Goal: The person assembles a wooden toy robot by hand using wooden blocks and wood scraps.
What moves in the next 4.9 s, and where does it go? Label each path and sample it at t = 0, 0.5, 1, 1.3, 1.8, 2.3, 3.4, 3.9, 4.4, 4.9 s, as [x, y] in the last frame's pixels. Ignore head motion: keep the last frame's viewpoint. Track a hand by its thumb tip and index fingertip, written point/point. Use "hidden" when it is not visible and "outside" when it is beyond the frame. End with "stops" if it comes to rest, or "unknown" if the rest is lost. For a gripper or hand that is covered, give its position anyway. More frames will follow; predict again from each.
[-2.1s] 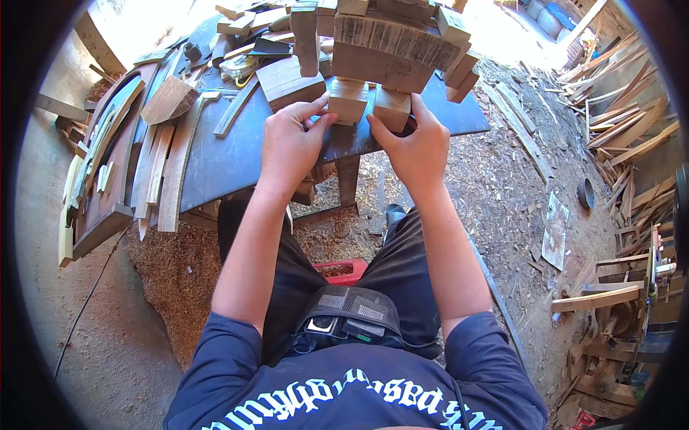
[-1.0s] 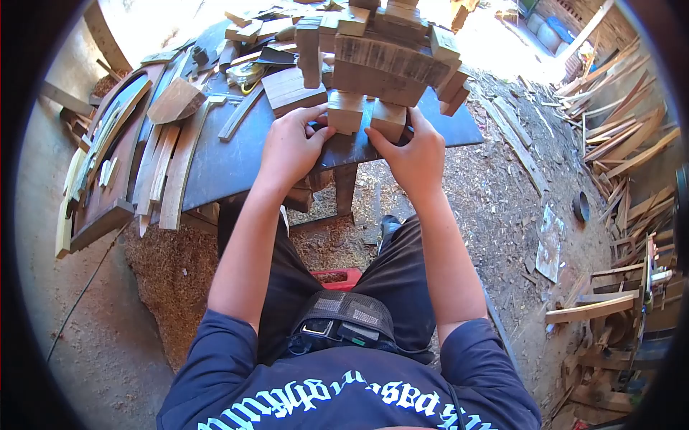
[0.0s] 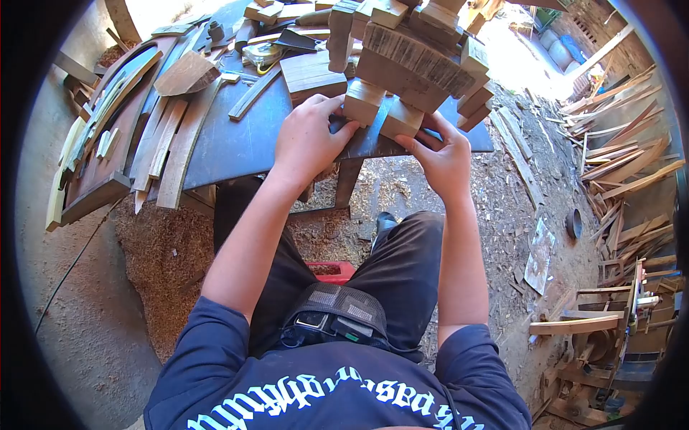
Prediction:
wooden toy robot: [404, 71] [403, 70] [403, 71] [403, 73] [403, 73] [403, 73] [403, 73] [400, 67] [399, 38] [402, 48]
striped wooden plank piece: [417, 58] [416, 58] [415, 58] [414, 56] [414, 56] [414, 56] [414, 56] [421, 49] [477, 162] [475, 117]
left hand: [354, 123]/[347, 101] [353, 124]/[349, 107] [343, 121]/[341, 99] [301, 111]/[320, 108] [299, 116]/[305, 128] [289, 114]/[295, 122] [276, 122]/[286, 132] [277, 130]/[286, 141] [283, 128]/[295, 128] [316, 100]/[321, 87]
right hand: [399, 137]/[414, 106] [398, 139]/[413, 109] [402, 142]/[423, 111] [453, 175]/[450, 167] [423, 230]/[417, 230] [409, 230]/[401, 229] [450, 105]/[489, 48] [449, 84]/[481, 35] [484, 180]/[531, 162] [480, 143]/[497, 119]

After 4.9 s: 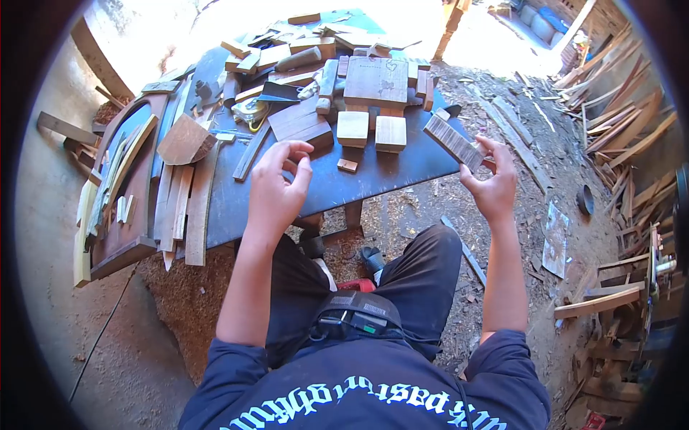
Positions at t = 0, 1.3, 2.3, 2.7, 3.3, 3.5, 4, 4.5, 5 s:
striped wooden plank piece: [454, 141] [436, 138] stops
small flat wood block: [347, 166] [351, 152] [356, 148] [356, 148] [356, 146] [356, 146] [356, 144] [383, 155] [411, 140]
left hand: [305, 161]/[307, 148] [342, 151]/[340, 106] [331, 142]/[348, 108] [333, 144]/[348, 107] [348, 149]/[357, 106] [348, 148]/[356, 107] [345, 149]/[354, 107] [346, 148]/[355, 104] [346, 149]/[354, 113]
right hand: [463, 166]/[476, 138] [370, 158]/[369, 143] [372, 151]/[374, 141] [371, 151]/[373, 141] [372, 151]/[372, 140] [372, 150]/[372, 141] [368, 148]/[367, 133] [389, 161]/[392, 149] [414, 142]/[413, 139]

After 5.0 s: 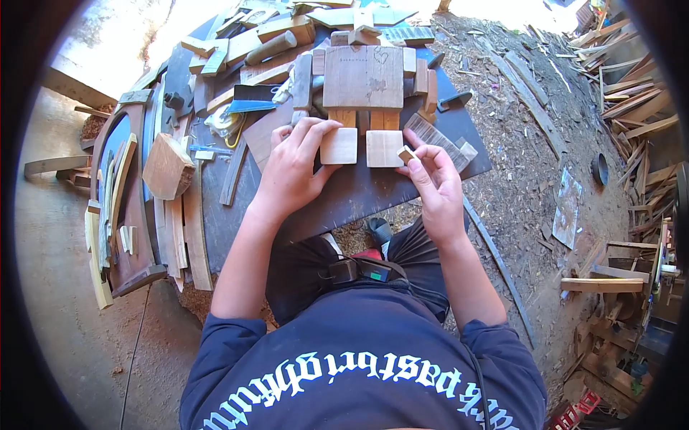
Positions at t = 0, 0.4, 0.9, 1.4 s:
small flat wood block: [407, 155] [418, 58] [334, 39] [331, 39]
right hand: [410, 162]/[410, 153] [429, 65]/[427, 51] [340, 34]/[356, 16] outside

